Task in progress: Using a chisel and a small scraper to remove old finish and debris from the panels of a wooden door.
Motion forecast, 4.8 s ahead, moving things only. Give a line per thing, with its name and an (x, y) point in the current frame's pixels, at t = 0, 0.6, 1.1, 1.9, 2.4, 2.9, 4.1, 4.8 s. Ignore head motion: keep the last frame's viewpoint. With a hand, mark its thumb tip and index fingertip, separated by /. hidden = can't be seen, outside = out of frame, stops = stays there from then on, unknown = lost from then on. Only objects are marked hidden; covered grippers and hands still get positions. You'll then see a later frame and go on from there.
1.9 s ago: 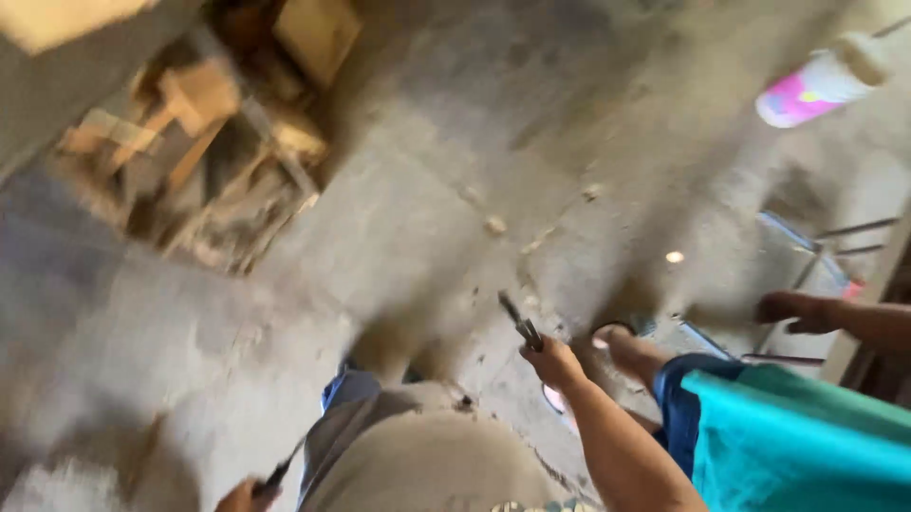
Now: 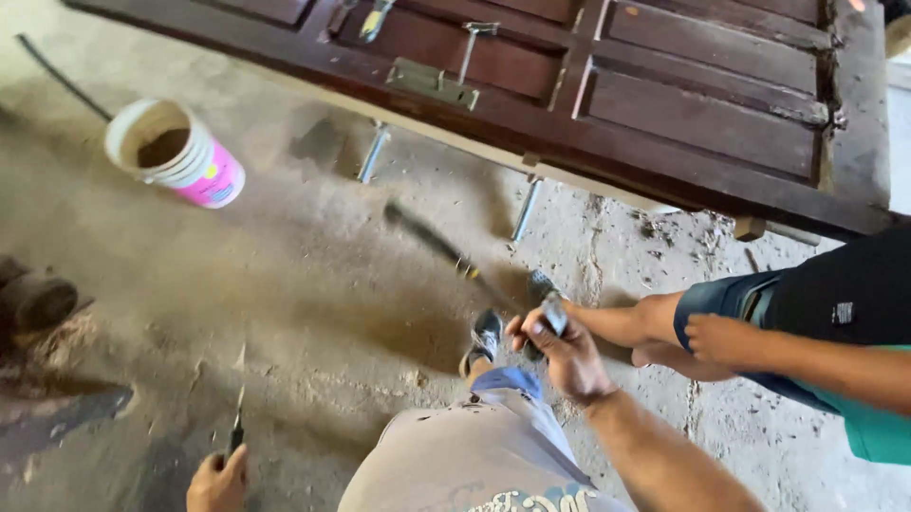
black-handled chisel: (238, 424) (380, 272) (426, 89) (499, 84) (550, 62) (562, 39) (685, 58) (688, 65)
claw hammer with black and yellow grip: (470, 272) (587, 61) (522, 58) (534, 20) stops
left hand: (244, 452)/(238, 482) (379, 290)/(371, 294) (423, 102)/(414, 105) (499, 87)/(488, 95) (548, 65)/(539, 62) (547, 44)/(559, 34) (673, 58)/(685, 60) (676, 67)/(687, 66)
right hand: (530, 326)/(526, 338) (573, 107)/(572, 108) (495, 110)/(511, 87) (564, 69)/(566, 67) (602, 62)/(600, 48) (629, 90)/(632, 77) (716, 113)/(725, 104) (720, 111)/(726, 104)

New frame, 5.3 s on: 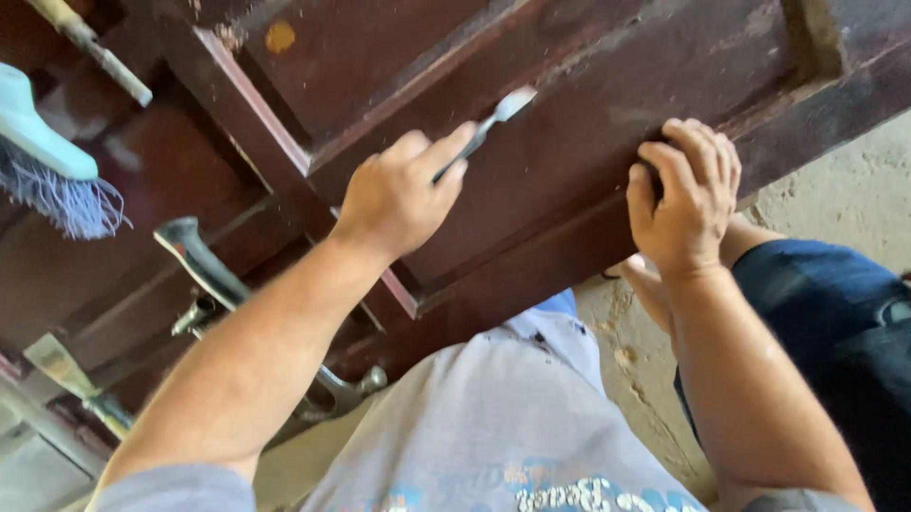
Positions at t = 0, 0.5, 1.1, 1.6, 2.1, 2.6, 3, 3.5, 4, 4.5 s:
black-handled chisel: (474, 138) (475, 141) (540, 90) (562, 82) (567, 75) (624, 24) (629, 21) outside (649, 9) outside
left hand: (459, 168)/(472, 134) (460, 172)/(472, 136) (523, 120)/(534, 86) (544, 110)/(561, 67) (552, 99)/(565, 70) (617, 40)/(633, 24) (613, 43)/(629, 11) (642, 33)/(657, 2) (629, 39)/(642, 9) outside
right hand: (640, 164)/(644, 148) (630, 168)/(643, 185) (637, 166)/(649, 188) (647, 158)/(658, 181) (640, 160)/(653, 184) (636, 161)/(648, 181) (585, 155)/(600, 171) (567, 191)/(592, 192) (569, 190)/(593, 193) (574, 186)/(597, 191)

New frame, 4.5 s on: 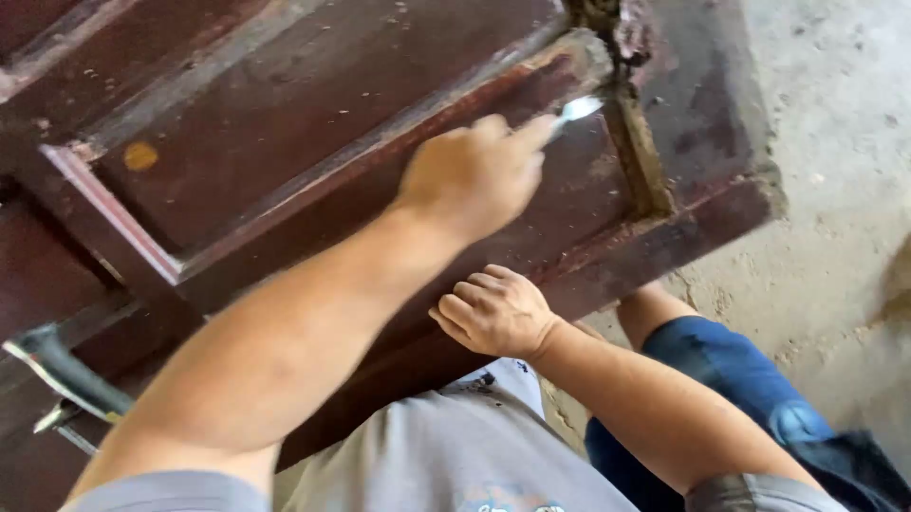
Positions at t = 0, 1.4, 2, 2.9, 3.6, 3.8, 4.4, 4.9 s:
black-handled chisel: (544, 129) (288, 309) (343, 267) (328, 288) (330, 272) (329, 273) (382, 239) (415, 216)
left hand: (531, 159)/(550, 124) (278, 338)/(288, 308) (329, 292)/(342, 267) (318, 317)/(313, 286) (323, 296)/(340, 272) (319, 297)/(333, 274) (375, 266)/(388, 245) (404, 241)/(418, 218)

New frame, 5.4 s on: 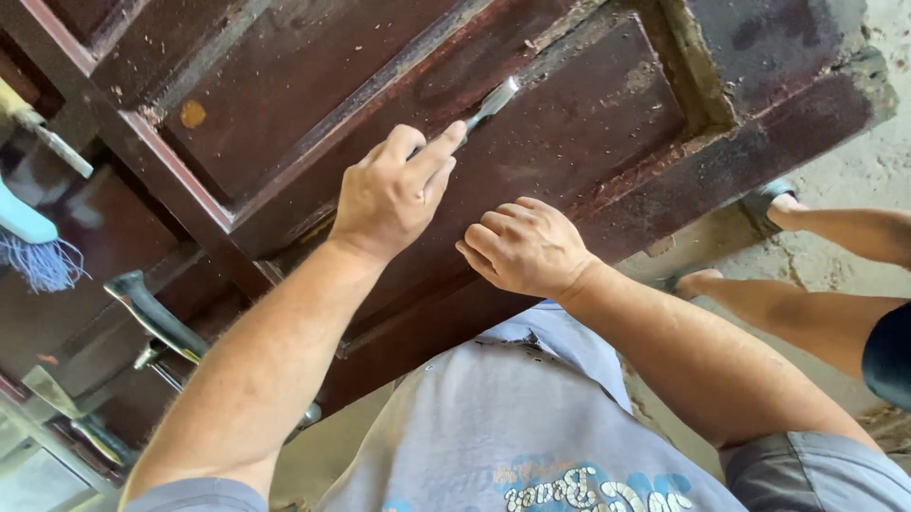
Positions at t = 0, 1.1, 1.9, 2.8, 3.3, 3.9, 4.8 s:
black-handled chisel: (461, 132) (410, 172) (550, 145) (521, 149) (581, 103) (484, 156) (400, 288)
left hand: (448, 160)/(462, 131) (406, 200)/(402, 159) (515, 267)/(508, 204) (360, 351)/(362, 321) (350, 352)/(350, 327) (345, 356)/(345, 331) (328, 352)/(333, 320)
right hand: (463, 243)/(481, 248) (462, 245)/(480, 244) (545, 147)/(536, 124) (505, 147)/(528, 114) (567, 104)/(567, 75) (455, 167)/(492, 130) (388, 320)/(411, 291)

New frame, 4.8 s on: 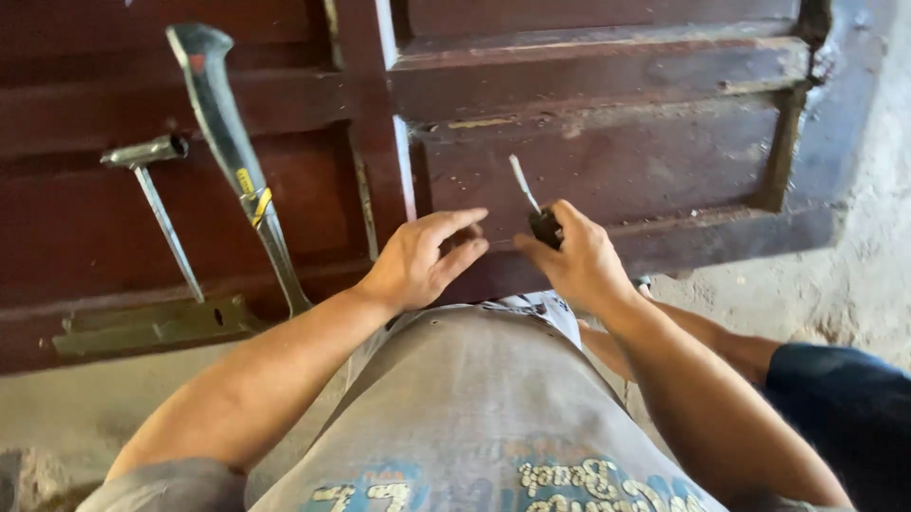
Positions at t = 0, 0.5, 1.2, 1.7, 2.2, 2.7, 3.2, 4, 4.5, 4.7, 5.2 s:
black-handled chisel: (539, 216) (542, 183) (555, 148) (641, 153) (552, 161) (673, 151) (627, 162) (692, 146) (696, 155) (648, 152) (761, 139)
left hand: (480, 243)/(485, 215) (518, 155)/(522, 183) (554, 139)/(549, 166) (645, 138)/(627, 176) (550, 141)/(547, 170) (682, 122)/(664, 159) (633, 139)/(615, 168) (695, 119)/(676, 155) (707, 129)/(691, 171) (647, 131)/(635, 167) (765, 111)/(746, 154)
right hand: (517, 240)/(537, 224) (551, 224)/(550, 172) (592, 178)/(569, 142) (653, 184)/(655, 151) (576, 196)/(566, 156) (681, 187)/(686, 144) (637, 196)/(637, 158) (704, 177)/(703, 135) (710, 190)/(707, 153) (659, 186)/(657, 145) (770, 168)/(775, 134)

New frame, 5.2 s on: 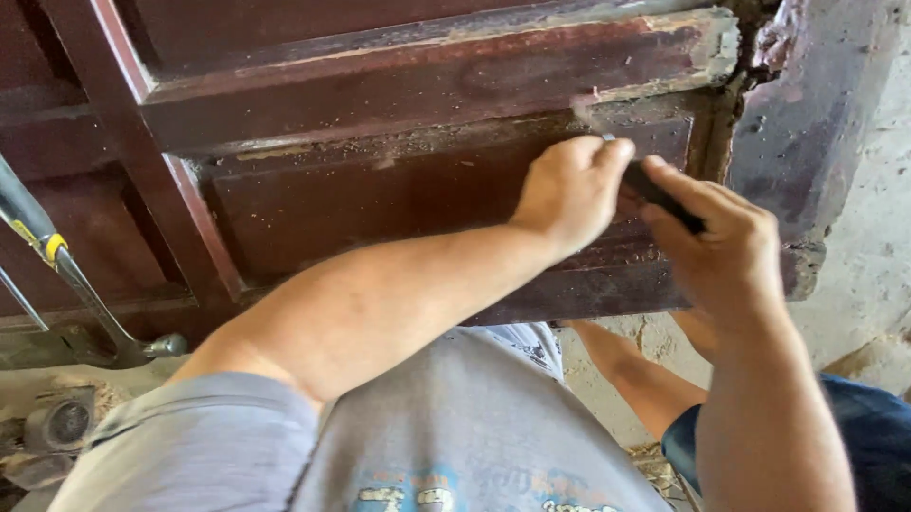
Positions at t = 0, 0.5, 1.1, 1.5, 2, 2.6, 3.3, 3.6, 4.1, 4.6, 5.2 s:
black-handled chisel: (635, 171) (510, 222) (272, 296) (219, 219) (239, 165) (205, 170) (224, 159) (280, 156) (274, 159) (349, 146) (338, 153)
left hand: (626, 137)/(617, 189) (518, 256)/(520, 191) (247, 334)/(271, 287) (200, 252)/(212, 209) (215, 194)/(242, 173) (192, 201)/(213, 178) (204, 178)/(227, 164) (260, 179)/(284, 161) (261, 183)/(283, 165) (327, 165)/(355, 149) (305, 177)/(341, 156)
right hand: (651, 210)/(659, 163) (496, 329)/(525, 234) (306, 282)/(302, 274) (359, 248)/(352, 222) (469, 271)/(499, 237) (472, 270)/(503, 237) (475, 266)/(504, 235) stops

